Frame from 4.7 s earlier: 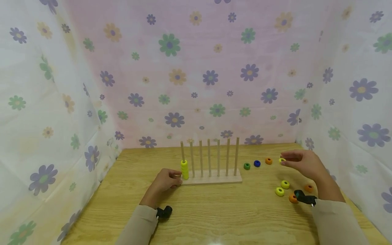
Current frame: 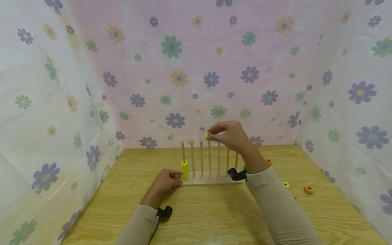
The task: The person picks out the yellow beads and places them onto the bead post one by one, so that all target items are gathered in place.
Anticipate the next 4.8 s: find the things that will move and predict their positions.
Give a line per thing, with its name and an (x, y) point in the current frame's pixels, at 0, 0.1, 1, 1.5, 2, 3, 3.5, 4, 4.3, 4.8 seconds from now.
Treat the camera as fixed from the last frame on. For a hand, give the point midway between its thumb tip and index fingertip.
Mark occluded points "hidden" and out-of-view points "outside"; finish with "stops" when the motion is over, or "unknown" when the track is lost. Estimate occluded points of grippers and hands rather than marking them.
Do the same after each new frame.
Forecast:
yellow bead: (208, 135) (206, 135) (192, 138) (185, 138) (183, 139) (181, 140) (181, 140) (181, 141) (181, 141) (184, 160)
right hand: (211, 136) (209, 136) (194, 139) (188, 138) (186, 138) stops

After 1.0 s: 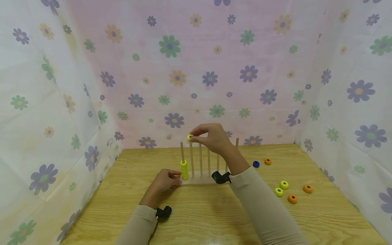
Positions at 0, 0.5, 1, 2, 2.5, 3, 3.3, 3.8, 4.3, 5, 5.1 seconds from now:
yellow bead: (190, 137) (184, 138) (182, 139) (180, 139) (180, 140) (180, 141) (179, 141) (183, 159) stops
right hand: (193, 139) (186, 138) (184, 138) (182, 139) (182, 140) (182, 140) (182, 140) (183, 140) (184, 140) (191, 144) (192, 145)

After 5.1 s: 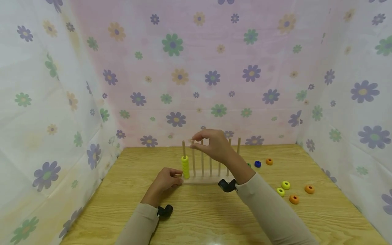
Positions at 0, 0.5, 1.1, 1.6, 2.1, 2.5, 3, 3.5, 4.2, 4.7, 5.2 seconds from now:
right hand: (194, 144) (203, 150) (217, 158) (229, 164) (245, 166) (257, 168) (274, 172) (283, 175) (286, 183) stops

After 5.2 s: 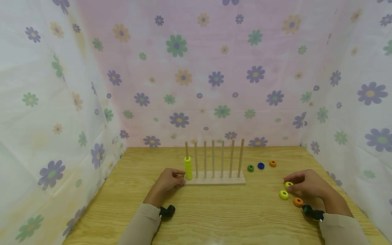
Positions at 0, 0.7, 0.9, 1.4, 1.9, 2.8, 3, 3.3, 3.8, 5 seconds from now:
yellow bead: (288, 185) (288, 181) (287, 178) (284, 172) (275, 166) (262, 156) (259, 154) (255, 152) (249, 149) (235, 146)
right hand: (290, 186) (290, 181) (290, 179) (286, 172) (277, 167) (264, 156) (261, 155) (257, 153) (251, 151) (238, 147)

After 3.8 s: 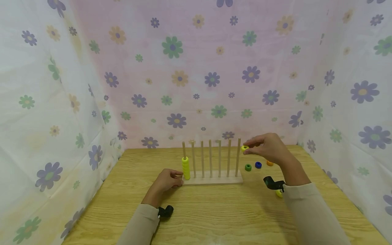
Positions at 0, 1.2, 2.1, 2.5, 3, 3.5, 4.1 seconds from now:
yellow bead: (245, 148) (231, 145) (220, 142) (213, 143) (205, 143) (200, 142) (192, 143)
right hand: (247, 150) (234, 146) (224, 145) (217, 145) (209, 145) (203, 144) (195, 144)

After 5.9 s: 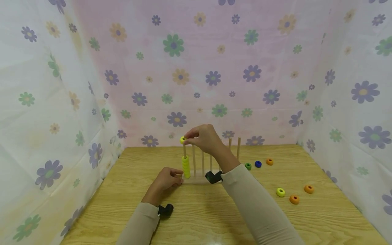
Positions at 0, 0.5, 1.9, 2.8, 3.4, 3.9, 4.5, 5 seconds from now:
yellow bead: (183, 140) (183, 140) (184, 141) (183, 147) (185, 155) stops
right hand: (187, 141) (187, 142) (187, 143) (187, 142) (187, 142) (190, 142) (200, 146) (210, 149)

